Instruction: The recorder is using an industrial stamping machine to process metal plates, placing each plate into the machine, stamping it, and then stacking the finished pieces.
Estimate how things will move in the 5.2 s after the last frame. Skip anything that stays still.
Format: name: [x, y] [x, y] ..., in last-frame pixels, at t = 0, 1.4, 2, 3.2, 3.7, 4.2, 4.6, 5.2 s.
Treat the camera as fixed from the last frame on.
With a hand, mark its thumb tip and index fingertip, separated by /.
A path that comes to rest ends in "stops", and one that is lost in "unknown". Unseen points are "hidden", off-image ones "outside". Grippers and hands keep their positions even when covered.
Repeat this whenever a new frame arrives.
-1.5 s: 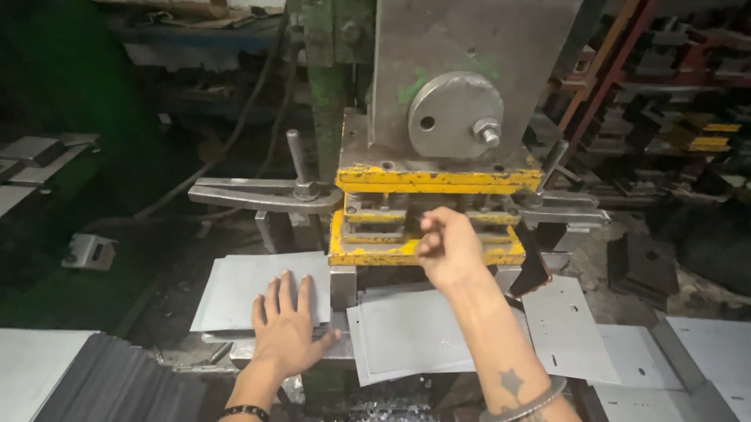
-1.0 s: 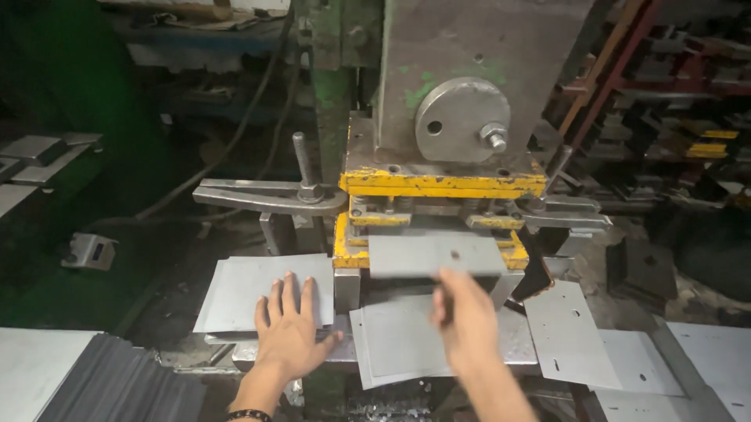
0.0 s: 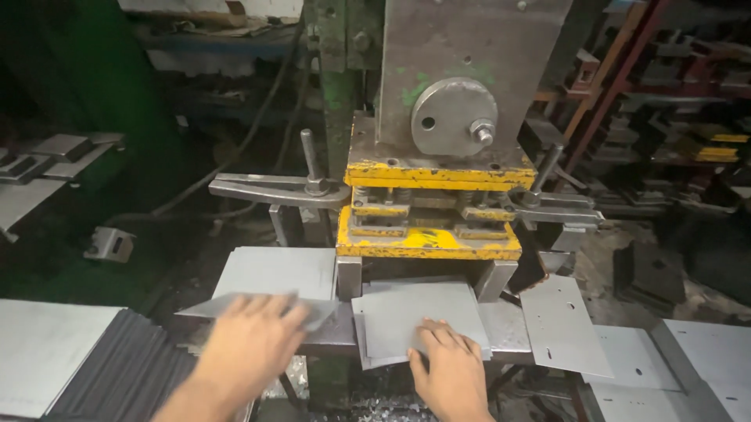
grey metal plate: [258, 308] [434, 244] [432, 246] [430, 227] [434, 235] [422, 331] [417, 327] [408, 319]
left hand: [297, 336]/[306, 301] [364, 257]/[377, 259] [309, 291]/[285, 268] [311, 296]/[283, 269] [312, 297]/[283, 270] [309, 295]/[281, 267] stops
right hand: [413, 354]/[419, 327] [430, 261]/[421, 266] [429, 253]/[423, 260] [428, 224]/[420, 233] [438, 248]/[437, 252] [432, 373]/[434, 384] [438, 386]/[408, 306] [423, 381]/[405, 294]

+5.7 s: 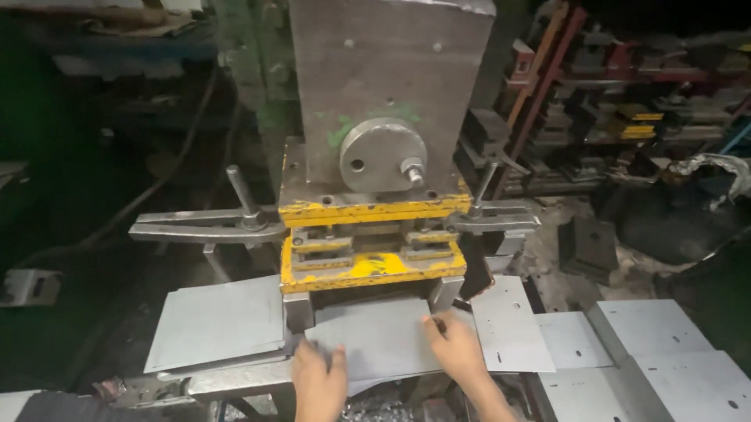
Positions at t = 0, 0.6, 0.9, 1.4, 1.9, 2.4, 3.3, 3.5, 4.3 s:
grey metal plate: [373, 340] [392, 333] [391, 340] [389, 341] [386, 341] stops
grey metal plate: [218, 324] [218, 324] [218, 324] [218, 324] [224, 330] [189, 332] [386, 250] stops
left hand: [338, 349]/[305, 337] [391, 343]/[361, 296] [368, 406]/[383, 303] [374, 392]/[380, 306] [283, 388]/[270, 332] [158, 316]/[162, 300] [264, 290]/[278, 286] [281, 304]/[263, 291] [309, 359]/[270, 306]
right hand: [427, 318]/[435, 320] [412, 362]/[432, 316] [431, 387]/[403, 320] [431, 381]/[400, 324] [421, 381]/[399, 319] [395, 395]/[385, 334] [372, 251]/[372, 253] [376, 250]/[374, 254] [378, 248]/[370, 259]

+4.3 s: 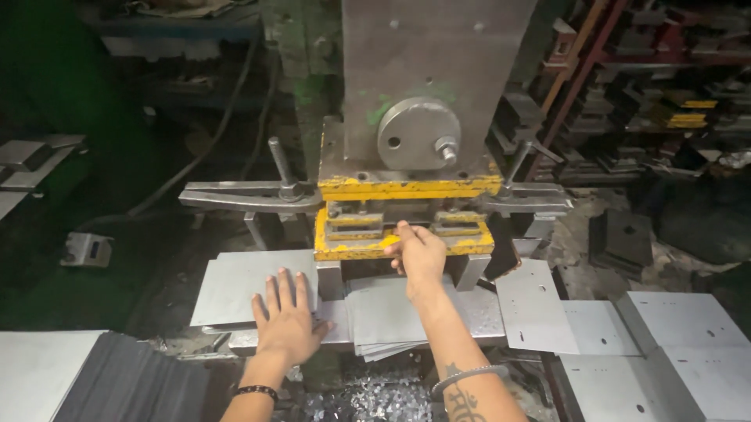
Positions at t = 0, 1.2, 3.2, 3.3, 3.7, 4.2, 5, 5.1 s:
grey metal plate: [405, 229] [402, 301] [402, 321] stops
grey metal plate: [252, 287] [252, 287] [247, 289] [241, 296] [342, 346] [395, 242] [400, 229] [403, 230]
left hand: [330, 326]/[295, 273] [319, 331]/[294, 276] [293, 325]/[289, 289] [282, 324]/[278, 297] [279, 268]/[285, 272] [335, 254]/[341, 252] [323, 313]/[290, 273] [323, 314]/[291, 273]
right hand: [402, 223]/[394, 233] [403, 340]/[400, 349] unknown

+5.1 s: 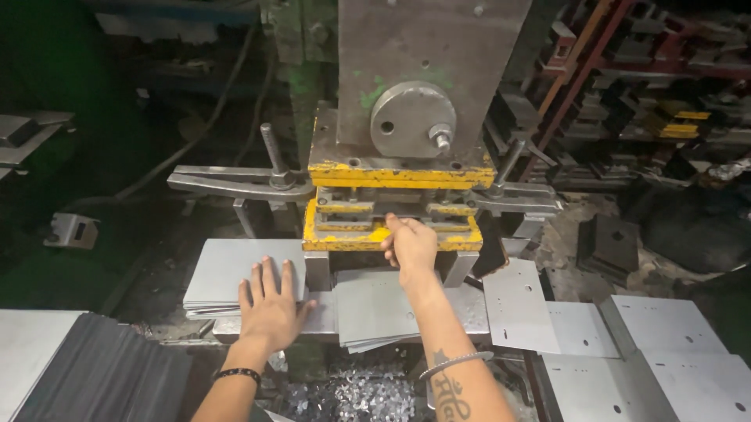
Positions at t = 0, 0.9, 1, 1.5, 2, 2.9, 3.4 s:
grey metal plate: [397, 223] [394, 246] [396, 271] [393, 303] [383, 306] stops
grey metal plate: [246, 272] [246, 272] [246, 272] [236, 282] [363, 301] [396, 222] [398, 221]
left hand: [313, 302]/[283, 260] [309, 308]/[282, 261] [309, 307]/[282, 260] [276, 316]/[274, 279] [286, 250]/[295, 251] [280, 253]/[282, 250] [309, 302]/[288, 261]
right hand: [390, 216]/[389, 229] [394, 275]/[393, 282] [396, 313]/[394, 319] [398, 332]/[390, 350] [374, 337]/[372, 331] [387, 218]/[382, 218] [391, 216]/[386, 224]

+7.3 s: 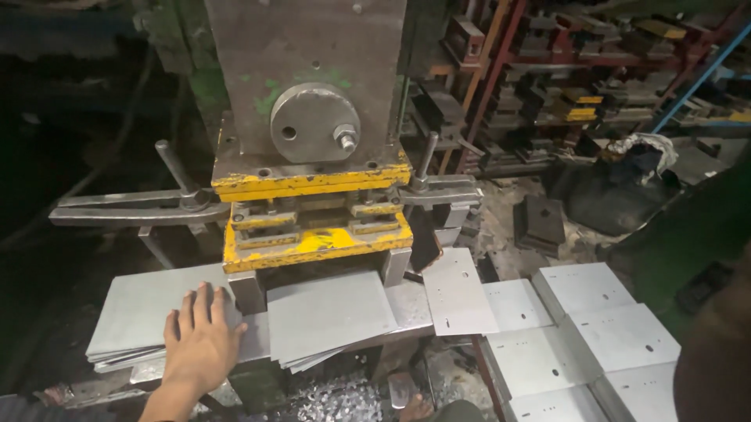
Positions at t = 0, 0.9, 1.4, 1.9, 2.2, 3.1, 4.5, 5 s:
grey metal plate: [162, 309] [162, 309] [143, 335] [329, 276] [321, 252] [322, 235] [310, 326] [293, 342]
grey metal plate: hidden hidden [166, 314] [166, 314] [166, 314] [166, 314] [166, 314] [127, 342]
left hand: [240, 326]/[213, 288] [238, 337]/[216, 297] [166, 342]/[166, 326] [263, 292]/[265, 286] [250, 280]/[252, 275] [254, 327]/[218, 292] [252, 328]/[215, 292] [177, 356]/[184, 330]
right hand: [385, 420]/[390, 399] outside/[413, 414] [369, 386]/[361, 382] [325, 322]/[316, 303] [323, 267]/[313, 273] [328, 227]/[321, 239] [350, 350]/[345, 353] [350, 363]/[344, 366]

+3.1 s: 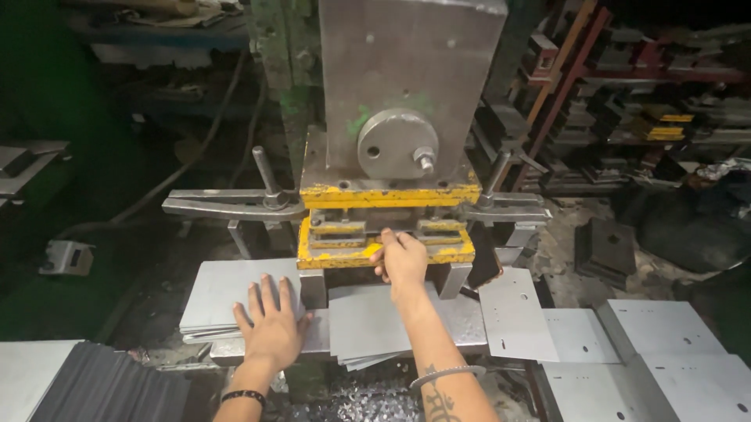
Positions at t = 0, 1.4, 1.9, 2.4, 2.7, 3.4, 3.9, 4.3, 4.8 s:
grey metal plate: [387, 237] [379, 319] [370, 329] stops
grey metal plate: [241, 293] [241, 293] [210, 312] [386, 278] [379, 243] [389, 236] [390, 237] [389, 234] [397, 286]
left hand: [309, 316]/[280, 279] [308, 316]/[279, 279] [249, 331]/[255, 309] [322, 283]/[324, 278] [317, 269]/[318, 265] [310, 320]/[284, 282] [307, 328]/[284, 281] stops
right hand: [387, 230]/[378, 241] [396, 352]/[390, 353] [394, 364]/[387, 366] [381, 327]/[376, 309] [380, 254]/[373, 258] [386, 234]/[379, 243] [385, 232]/[378, 240] [388, 228]/[385, 230] [405, 323]/[401, 331]

